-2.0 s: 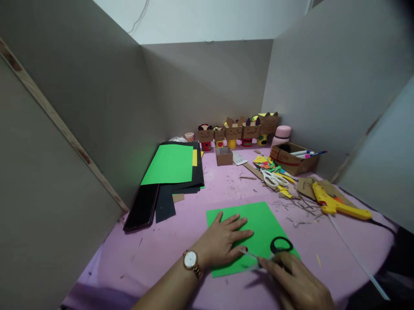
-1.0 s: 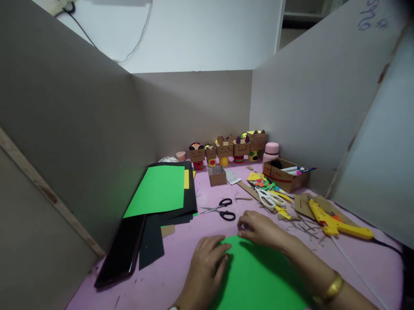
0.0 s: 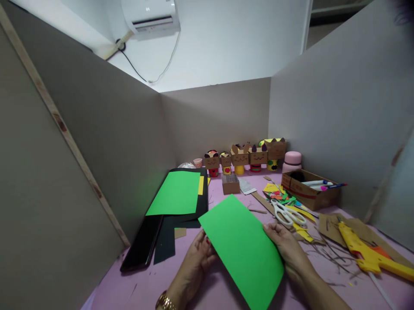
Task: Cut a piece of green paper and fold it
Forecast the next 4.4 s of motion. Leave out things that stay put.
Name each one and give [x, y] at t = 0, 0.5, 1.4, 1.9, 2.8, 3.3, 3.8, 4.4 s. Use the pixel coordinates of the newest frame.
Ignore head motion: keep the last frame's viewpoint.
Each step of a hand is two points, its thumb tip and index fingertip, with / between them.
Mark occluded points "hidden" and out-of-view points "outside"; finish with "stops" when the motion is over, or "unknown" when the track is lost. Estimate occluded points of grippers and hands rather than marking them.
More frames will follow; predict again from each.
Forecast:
green paper piece: [243, 250] [233, 256] [229, 254] [241, 234] [262, 264] [253, 308] [246, 290] [250, 290]
green paper piece: hidden hidden [209, 281] [192, 210] [188, 218] stops
left hand: [211, 236]/[215, 224] [211, 248]/[220, 230] [217, 245]/[219, 235] [179, 200]/[176, 197] unknown
right hand: [261, 225]/[266, 233] [252, 234]/[252, 238] [244, 237]/[243, 242] [260, 226]/[258, 230] [275, 271]/[272, 264] outside [273, 300]/[267, 272] [269, 300]/[264, 277]

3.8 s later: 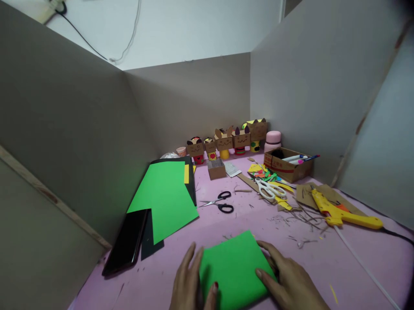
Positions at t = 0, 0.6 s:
left hand: [211, 280]/[211, 250] [220, 269]/[219, 260]

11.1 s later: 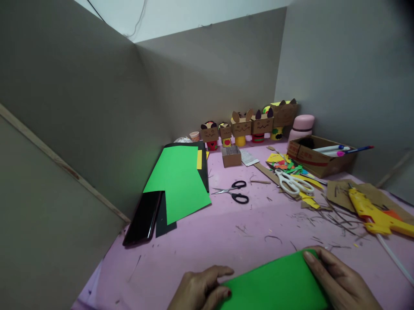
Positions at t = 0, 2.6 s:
left hand: [229, 287]/[232, 282] [221, 287]/[221, 298]

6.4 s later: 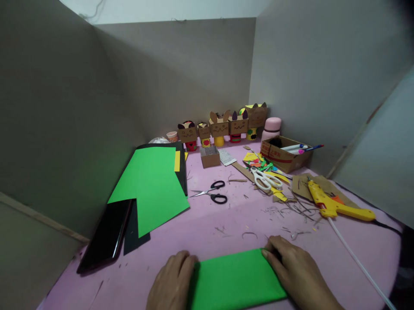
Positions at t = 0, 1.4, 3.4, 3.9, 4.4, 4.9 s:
green paper piece: [234, 279] [234, 277] [234, 276] [231, 283] [220, 248] [192, 195]
right hand: [267, 251]/[268, 259] [248, 294]/[229, 271] outside/[223, 308] outside/[267, 270] [262, 247]/[242, 244] [195, 278]/[186, 260]

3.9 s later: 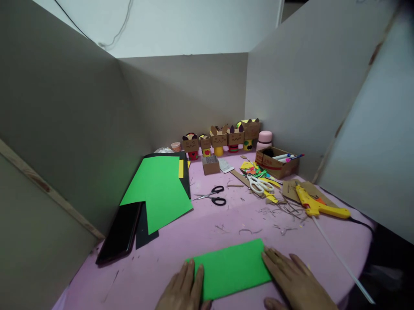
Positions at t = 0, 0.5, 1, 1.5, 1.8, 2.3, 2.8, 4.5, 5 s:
green paper piece: [230, 270] [221, 240] [198, 195] [201, 198] [210, 198] [228, 216] [219, 209] [200, 205] [199, 217]
right hand: [268, 295]/[259, 257] [255, 237]/[239, 237] [199, 268]/[191, 254] [227, 258]/[218, 238] [240, 245]/[231, 221] [242, 191]/[236, 196] [248, 190]/[246, 197] [231, 205]/[237, 214] [222, 217]/[222, 231]

